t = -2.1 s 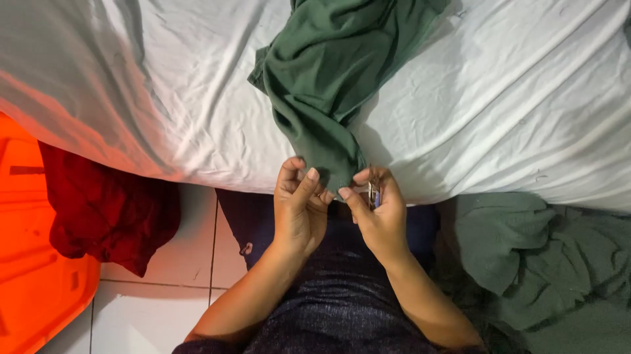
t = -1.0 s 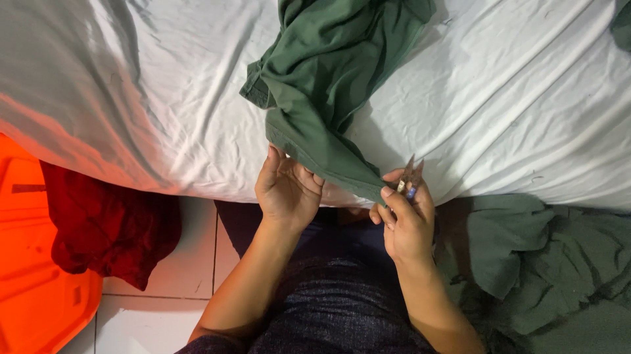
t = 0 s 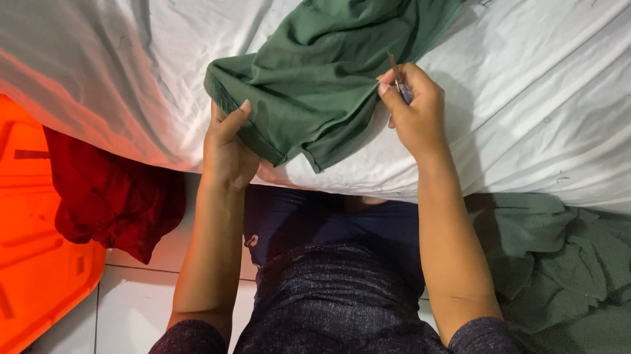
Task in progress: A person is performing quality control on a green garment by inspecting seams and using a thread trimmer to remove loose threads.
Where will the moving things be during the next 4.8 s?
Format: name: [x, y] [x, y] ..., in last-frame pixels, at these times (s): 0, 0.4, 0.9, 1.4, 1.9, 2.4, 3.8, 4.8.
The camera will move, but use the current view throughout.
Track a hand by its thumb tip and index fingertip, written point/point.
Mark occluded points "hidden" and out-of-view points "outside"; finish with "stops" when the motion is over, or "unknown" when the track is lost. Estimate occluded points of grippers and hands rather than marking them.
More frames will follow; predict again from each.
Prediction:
green garment: [330, 64] [331, 57] [335, 54] [340, 52] [344, 50] [358, 33] [360, 60] [360, 63]
thread snips with purple handle: [399, 82] [368, 124] [370, 85] [388, 91] [410, 101] [406, 115] [369, 164] [390, 159]
left hand: [248, 104]/[241, 77] [263, 120]/[229, 76] [258, 123]/[238, 118] [307, 132]/[309, 130] [328, 149]/[301, 126] [255, 109]/[255, 95] [342, 159]/[337, 146] [337, 161]/[335, 154]
right hand: [383, 86]/[383, 87] [340, 127]/[342, 105] [355, 82]/[360, 87] [371, 83]/[374, 89] [394, 87]/[398, 89] [359, 117]/[383, 92] [356, 156]/[353, 154] [376, 144]/[370, 152]

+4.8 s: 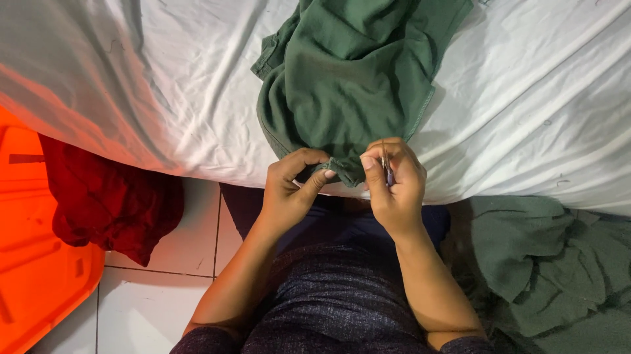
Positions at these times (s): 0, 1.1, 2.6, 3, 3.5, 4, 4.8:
thread snips with purple handle: [386, 167] [382, 166] [402, 163] [372, 165] [375, 162] [376, 162] [350, 180]
left hand: [333, 168]/[330, 160] [347, 159]/[346, 156] [339, 156]/[345, 159] [329, 155]/[329, 143] [334, 162]/[332, 154] [330, 158]/[332, 158] [331, 155]/[333, 156]
right hand: [372, 152]/[366, 160] [358, 149]/[359, 142] [383, 148]/[380, 155] [348, 162]/[354, 155] [356, 159]/[353, 156] [356, 159]/[355, 156] [360, 186]/[343, 205]

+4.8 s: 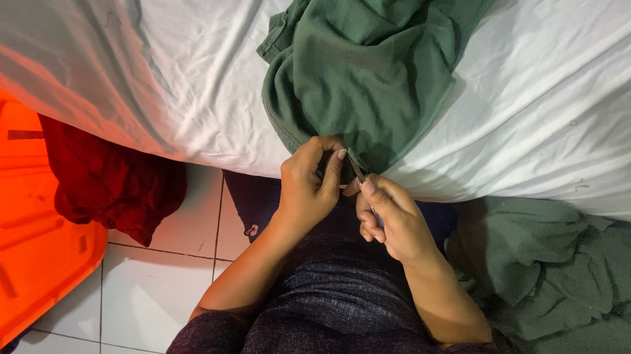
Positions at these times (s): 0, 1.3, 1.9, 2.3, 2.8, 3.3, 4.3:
green garment: [367, 64] [362, 61] [360, 64] [365, 65] [366, 67] [370, 68] [367, 36]
thread snips with purple handle: [359, 175] [355, 174] [391, 171] [408, 136] [423, 141] [365, 203] [462, 62]
left hand: [341, 148]/[342, 150] [334, 155]/[339, 159] [331, 151]/[337, 159] [331, 196]/[333, 191] [339, 156]/[337, 154] [329, 176]/[328, 160] [235, 136]/[220, 153]
right hand: [369, 183]/[350, 201] [357, 167]/[341, 183] [360, 168]/[368, 152] [387, 142]/[383, 140] [394, 145]/[397, 141] [337, 199]/[340, 189] [426, 74]/[431, 62]

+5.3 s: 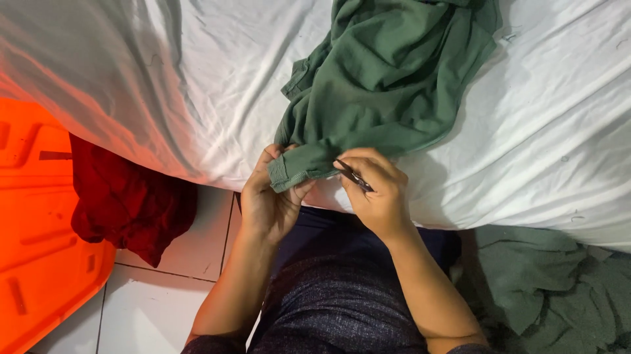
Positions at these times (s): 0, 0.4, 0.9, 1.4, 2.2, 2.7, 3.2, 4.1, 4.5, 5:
green garment: [386, 77] [385, 83] [381, 87] [377, 91] [408, 32] [606, 85] outside [433, 65] [431, 60] [429, 54]
thread snips with purple handle: [355, 178] [369, 168] [380, 171] [378, 163] [494, 17] outside outside [501, 176] [331, 169] [350, 158]
left hand: [283, 165]/[280, 155] [350, 200]/[320, 148] [328, 169]/[335, 167] [324, 169]/[333, 170] [308, 169]/[306, 154] [317, 159]/[318, 161] outside [285, 155]/[282, 139] [296, 159]/[291, 141] [301, 149]/[298, 143]
right hand: [338, 168]/[335, 164] [351, 165]/[347, 160] [361, 164]/[359, 166] [359, 161]/[356, 168] [457, 25]/[467, 33] outside outside [474, 157]/[482, 166] [318, 158]/[319, 153] [336, 143]/[335, 148]

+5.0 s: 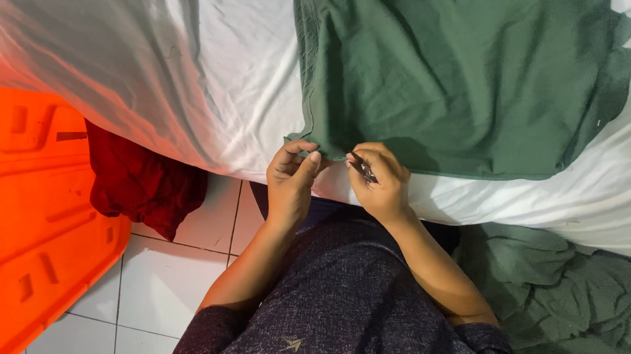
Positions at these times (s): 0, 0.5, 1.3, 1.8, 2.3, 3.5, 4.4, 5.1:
thread snips with purple handle: [364, 169] [375, 166] [373, 138] [372, 156] [414, 172] [476, 165] [469, 169] [458, 162]
left hand: [317, 154]/[313, 147] [312, 152]/[302, 139] [316, 142]/[319, 151] [291, 137]/[301, 138] [276, 138]/[277, 133] [337, 131]/[342, 132] [346, 126]/[358, 116] [413, 166]/[423, 162]
right hand: [351, 153]/[351, 159] [363, 154]/[362, 159] [363, 141]/[360, 148] [372, 154]/[375, 145] [421, 156]/[417, 162] [481, 152]/[479, 154] [456, 161]/[448, 165] [444, 156]/[436, 162]

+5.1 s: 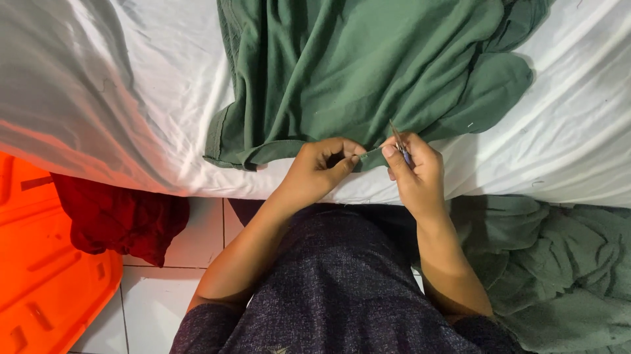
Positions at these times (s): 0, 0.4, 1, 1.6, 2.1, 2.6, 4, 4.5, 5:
thread snips with purple handle: [401, 148] [385, 170] [383, 161] [374, 164] [369, 163] [364, 162] [382, 160] [379, 169] [379, 169]
left hand: [357, 159]/[365, 154] [357, 155]/[363, 153] [360, 156]/[361, 153] [354, 148]/[359, 152] [355, 148]/[363, 153] [356, 150]/[363, 154] [346, 157]/[342, 157] [346, 159]/[350, 158] [346, 159]/[350, 159]
right hand: [386, 144]/[382, 150] [373, 154]/[375, 156] [377, 148]/[374, 152] [363, 173]/[379, 158] [359, 170]/[374, 154] [357, 169]/[372, 152] [369, 155]/[371, 155] [364, 160]/[370, 161] [364, 161]/[371, 156]

